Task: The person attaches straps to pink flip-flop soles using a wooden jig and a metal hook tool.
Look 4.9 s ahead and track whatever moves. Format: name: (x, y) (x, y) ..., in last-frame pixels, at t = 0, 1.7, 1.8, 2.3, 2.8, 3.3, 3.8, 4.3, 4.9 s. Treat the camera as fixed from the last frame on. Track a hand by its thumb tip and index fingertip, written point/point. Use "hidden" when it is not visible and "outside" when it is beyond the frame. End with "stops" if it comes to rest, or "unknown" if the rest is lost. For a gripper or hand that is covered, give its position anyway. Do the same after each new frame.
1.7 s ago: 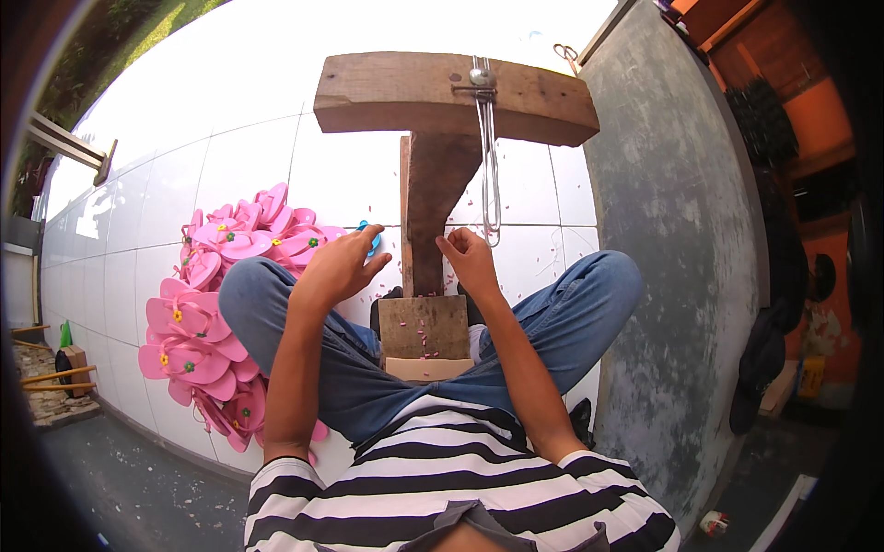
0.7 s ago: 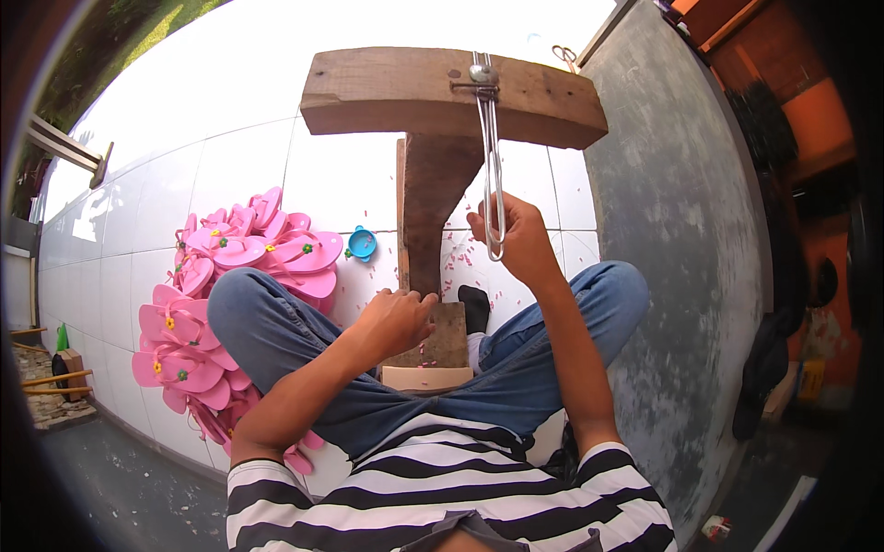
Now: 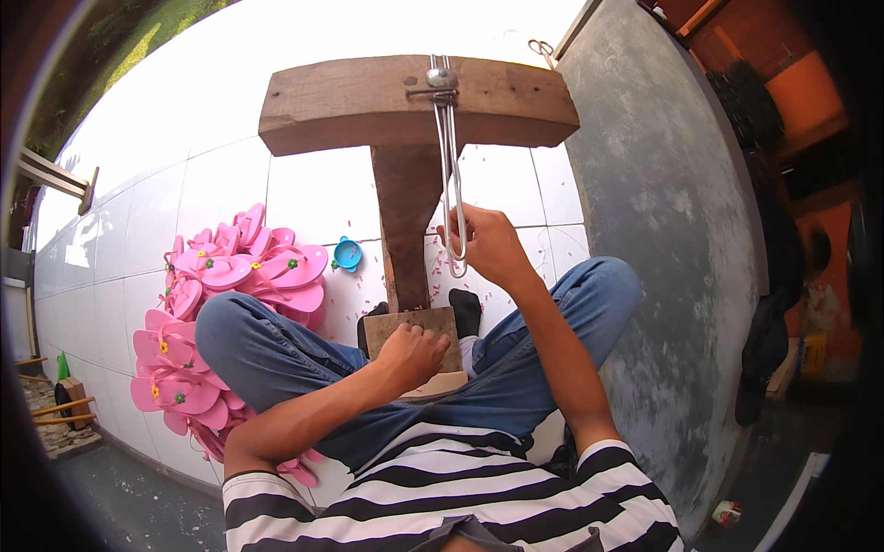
left hand: (438, 367)/(439, 342) (429, 300)/(443, 277) (419, 283)/(431, 262) (368, 240)/(370, 215) (412, 274)/(413, 250) (403, 304)/(397, 273) (433, 353)/(433, 321) (432, 353)/(430, 324) (428, 340)/(424, 308)
right hand: (442, 233)/(455, 230) (510, 212)/(498, 179) (504, 193)/(507, 156) (434, 184)/(441, 156) (403, 221)/(415, 191) (427, 212)/(431, 182) (446, 221)/(451, 216) (459, 259)/(461, 251) (458, 235)/(465, 244)

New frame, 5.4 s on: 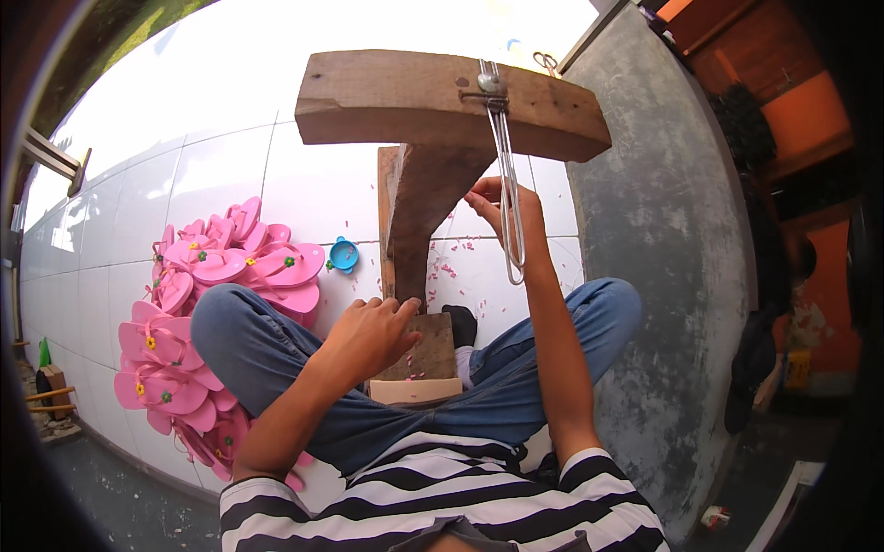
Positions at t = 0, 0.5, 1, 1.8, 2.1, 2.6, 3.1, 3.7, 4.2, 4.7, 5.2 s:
small pink rubber scrap: (467, 196) (469, 211) hidden hidden hidden hidden hidden hidden (437, 248) (414, 273) (418, 272)
right hand: (470, 196)/(471, 194) (474, 210)/(469, 209) (485, 210)/(473, 215) (503, 214)/(492, 204) (491, 214)/(481, 203) (492, 218)/(484, 208) (516, 209)/(498, 208) (502, 214)/(501, 196) (441, 259)/(445, 233) (423, 282)/(429, 262) (429, 281)/(429, 264)

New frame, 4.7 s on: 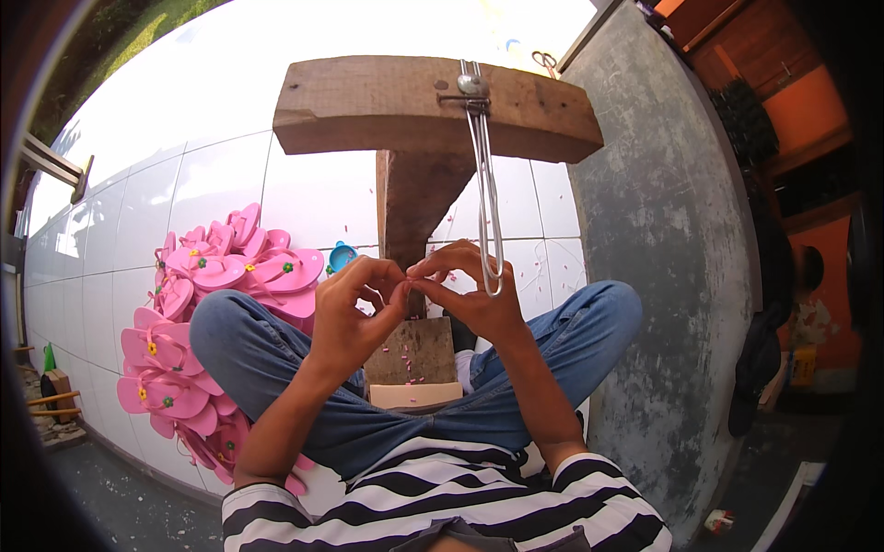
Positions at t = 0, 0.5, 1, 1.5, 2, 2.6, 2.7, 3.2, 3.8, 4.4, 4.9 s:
small pink rubber scrap: (407, 279) (412, 278) (413, 283) (412, 282) (414, 291) (419, 292) (418, 292) (420, 293) (430, 278) (424, 288) hidden
left hand: (405, 287)/(401, 280) (406, 290)/(405, 275) (405, 292)/(406, 279) (405, 287)/(404, 278) (406, 305)/(406, 287) (412, 305)/(410, 297) (411, 303)/(407, 294) (409, 302)/(405, 293) (401, 297)/(391, 284) (405, 291)/(399, 278) (403, 310)/(398, 285)
right hand: (418, 288)/(422, 268) (424, 287)/(423, 269) (423, 290)/(420, 273) (420, 290)/(424, 277) (421, 298)/(424, 289) (423, 300)/(413, 297) (426, 297)/(419, 293) (425, 300)/(423, 291) (431, 291)/(435, 279) (429, 281)/(427, 272) (458, 254)/(459, 253)

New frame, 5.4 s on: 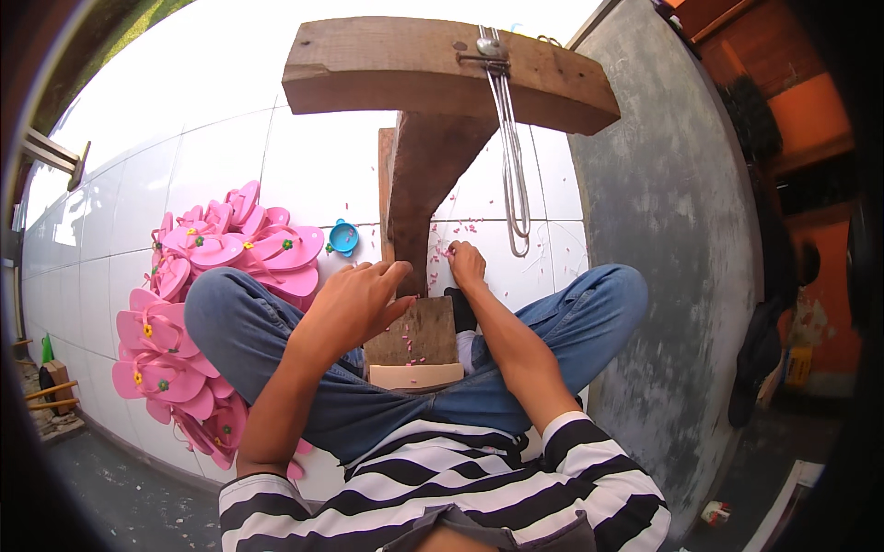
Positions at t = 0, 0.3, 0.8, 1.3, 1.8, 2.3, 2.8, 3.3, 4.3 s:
left hand: (409, 300)/(403, 271) (407, 301)/(401, 271) (398, 299)/(390, 265) (395, 300)/(386, 266) stops
right hand: (449, 252)/(453, 248) (449, 256)/(454, 256) (449, 249)/(453, 251) (410, 300)/(434, 290) (413, 297)/(430, 289) (431, 282)/(439, 277) (421, 310)/(422, 303) (396, 329)/(402, 329) (416, 316)/(417, 313)

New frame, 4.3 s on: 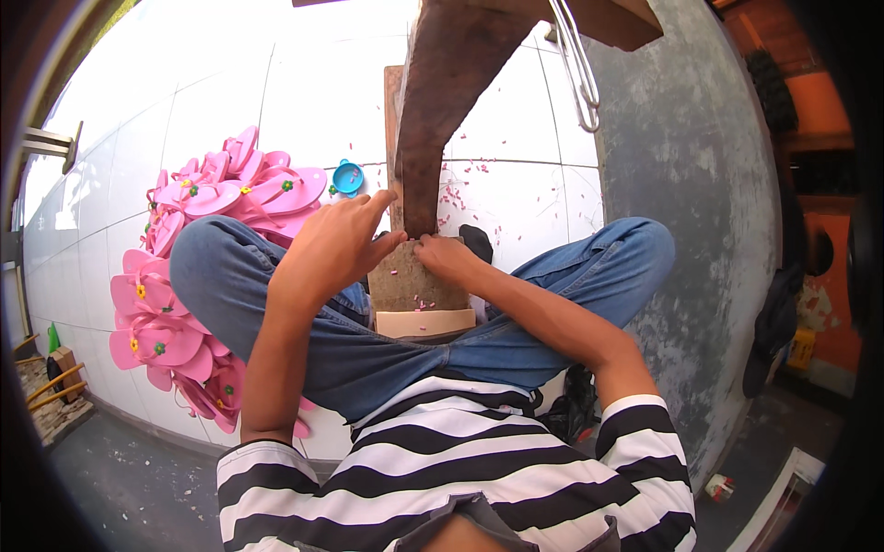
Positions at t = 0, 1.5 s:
right hand: (426, 259)/(427, 256) (407, 307)/(406, 304)

